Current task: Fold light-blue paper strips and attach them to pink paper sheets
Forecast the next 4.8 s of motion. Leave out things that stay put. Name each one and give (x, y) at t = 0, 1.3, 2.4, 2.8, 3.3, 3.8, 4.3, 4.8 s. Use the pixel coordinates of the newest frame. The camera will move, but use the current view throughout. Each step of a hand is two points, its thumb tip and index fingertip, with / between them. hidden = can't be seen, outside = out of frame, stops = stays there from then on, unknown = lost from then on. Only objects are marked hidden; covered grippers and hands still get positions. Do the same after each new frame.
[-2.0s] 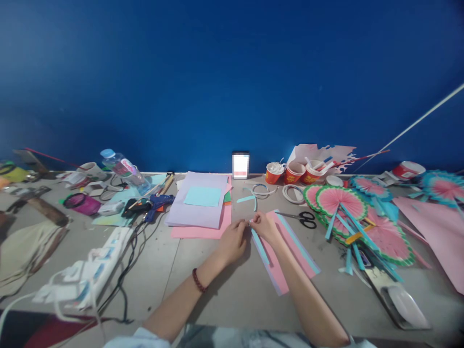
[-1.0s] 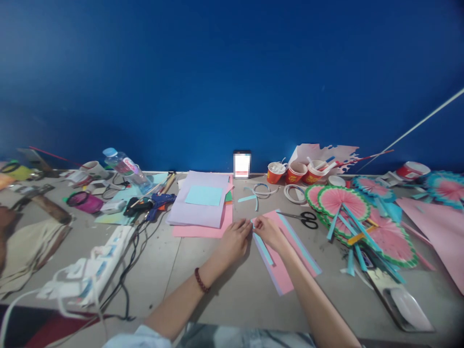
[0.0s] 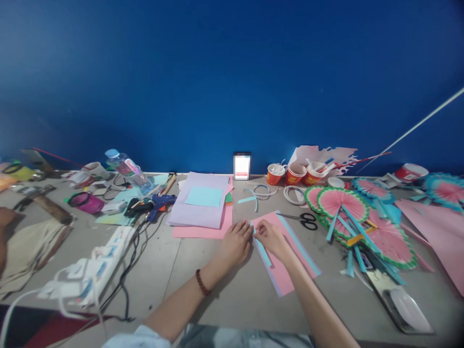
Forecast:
left hand: (248, 241)/(254, 228) (247, 242)/(255, 228) (248, 242)/(255, 228) (252, 242)/(255, 228) (259, 241)/(255, 227) (256, 238)/(255, 228) stops
right hand: (256, 236)/(258, 231) (262, 248)/(257, 245) (266, 255)/(268, 251) (266, 252)/(269, 251) (267, 254)/(269, 253) (267, 255)/(269, 255) (268, 256)/(268, 254) (271, 259)/(271, 258)

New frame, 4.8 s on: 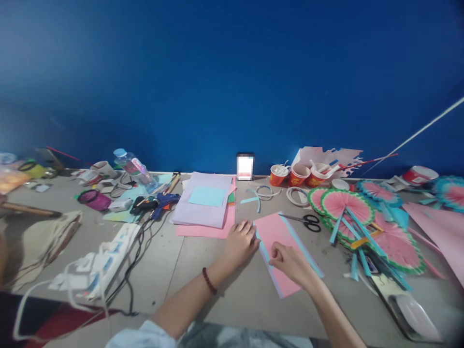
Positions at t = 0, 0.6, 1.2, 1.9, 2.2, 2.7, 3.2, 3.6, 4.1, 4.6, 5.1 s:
pink paper sheet with blue edging: (287, 250) (287, 251) (287, 252) (285, 251) (283, 255) (277, 254) (278, 254) (278, 252) (278, 247) stops
short light-blue paper strip: (249, 200) (249, 200) (249, 200) (249, 200) (249, 200) (247, 203) (245, 204) (259, 197) (277, 286) (269, 284) (270, 289)
left hand: (258, 239)/(258, 228) (250, 239)/(258, 226) (252, 245)/(264, 234) (248, 237)/(254, 224) (250, 241)/(261, 232) (247, 234)/(255, 230) (247, 234)/(255, 231) (246, 233)/(253, 229) (247, 233)/(253, 227) (262, 258)/(265, 241) (266, 262)/(266, 241)
right hand: (274, 260)/(274, 259) (260, 271)/(257, 246) (270, 293)/(265, 265) (272, 280)/(264, 259) (273, 228)/(264, 224) (251, 202)/(249, 202) (251, 198)/(246, 199) (258, 199)/(254, 199) (274, 261)/(267, 271) (269, 273)/(264, 275) (274, 277)/(264, 278)

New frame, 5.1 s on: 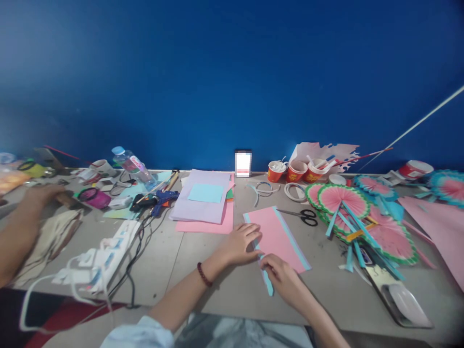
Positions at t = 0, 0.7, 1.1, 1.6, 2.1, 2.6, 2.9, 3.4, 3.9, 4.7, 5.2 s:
pink paper sheet with blue edging: (276, 242) (275, 242) (276, 242) (276, 241) (275, 242) (275, 241) (271, 237) (269, 235) stops
long light-blue paper strip: (257, 246) (256, 247) (256, 245) (257, 247) (257, 247) (257, 246) (252, 241) stops
short light-blue paper strip: (268, 280) (266, 267) (263, 265) (263, 268) (265, 273) (263, 267) (258, 262) (253, 259) (254, 260) (257, 264) (257, 264)
left hand: (263, 256)/(264, 235) (262, 258)/(264, 234) (261, 250)/(265, 235) (263, 256)/(264, 234) (263, 259)/(264, 234) (262, 259)/(264, 234) (259, 249)/(261, 231) (250, 237)/(253, 225) (256, 248)/(254, 225) stops
right hand: (271, 269)/(261, 271) (270, 270)/(262, 263) (272, 284)/(265, 270) (268, 290)/(262, 270) (270, 289)/(262, 271) (270, 289)/(259, 266) (264, 284)/(256, 261) (257, 277)/(251, 254) (257, 277)/(251, 254) (263, 275)/(259, 266) (263, 275)/(260, 271)

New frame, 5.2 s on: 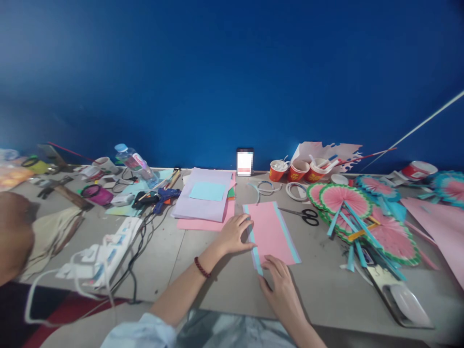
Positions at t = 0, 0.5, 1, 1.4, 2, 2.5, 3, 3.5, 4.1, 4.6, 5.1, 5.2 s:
short light-blue paper strip: (258, 262) (257, 260) (257, 259) (257, 260) (258, 265) (257, 262) (261, 238) (252, 223) (247, 220) (247, 215) (249, 225) (250, 225)
thin white tape roll: (265, 187) (265, 187) (265, 187) (265, 187) (265, 187) (265, 187) (265, 187) (266, 187) (264, 185) (251, 202) (256, 214) (256, 213)
left hand: (257, 248)/(255, 224) (255, 242)/(255, 223) (256, 248)/(255, 224) (256, 247)/(255, 224) (256, 247)/(255, 224) (256, 248)/(255, 224) (260, 241)/(261, 236) (253, 227)/(249, 235) (247, 223)/(247, 227) (246, 230)/(250, 229) (251, 235)/(255, 234) (250, 234)/(253, 233)
right hand: (264, 273)/(261, 269) (266, 281)/(258, 277) (266, 281)/(257, 276) (266, 282)/(256, 277) (266, 277)/(258, 266) (265, 269)/(262, 275) (263, 234)/(265, 237) (269, 195)/(266, 194) (272, 184)/(270, 187) (254, 210)/(252, 205) (256, 223)/(251, 218) (256, 223)/(251, 218)

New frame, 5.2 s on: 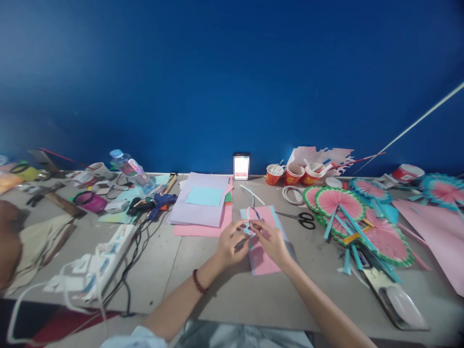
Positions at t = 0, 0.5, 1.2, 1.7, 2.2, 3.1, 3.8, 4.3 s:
thin white tape roll: (253, 218) (254, 220) (255, 225) (256, 231) (256, 234) (255, 235) (259, 232) (259, 231)
left hand: (247, 239)/(251, 239) (248, 236)/(249, 241) (242, 227)/(243, 233) (239, 219)/(238, 221) (243, 223)/(242, 222) (247, 228)/(244, 224) (243, 223)/(241, 224) (250, 232)/(248, 224)
right hand: (253, 228)/(248, 223) (253, 228)/(249, 223) (255, 227)/(254, 227) (255, 225)/(258, 223) (255, 229)/(256, 226) (255, 228)/(258, 225) stops

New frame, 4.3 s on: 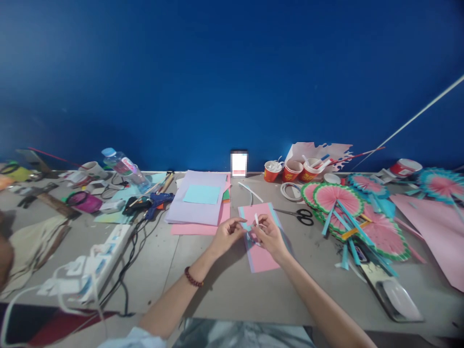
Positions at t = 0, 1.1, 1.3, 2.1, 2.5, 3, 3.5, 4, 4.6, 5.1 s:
short light-blue paper strip: (245, 226) (242, 222) (240, 220) stops
left hand: (248, 230)/(246, 222) (237, 217)/(237, 220) (235, 215)/(236, 219) (239, 220)/(242, 224) stops
right hand: (251, 225)/(259, 223) (254, 222)/(260, 222) (257, 220)/(259, 225) (246, 225)/(247, 228) stops

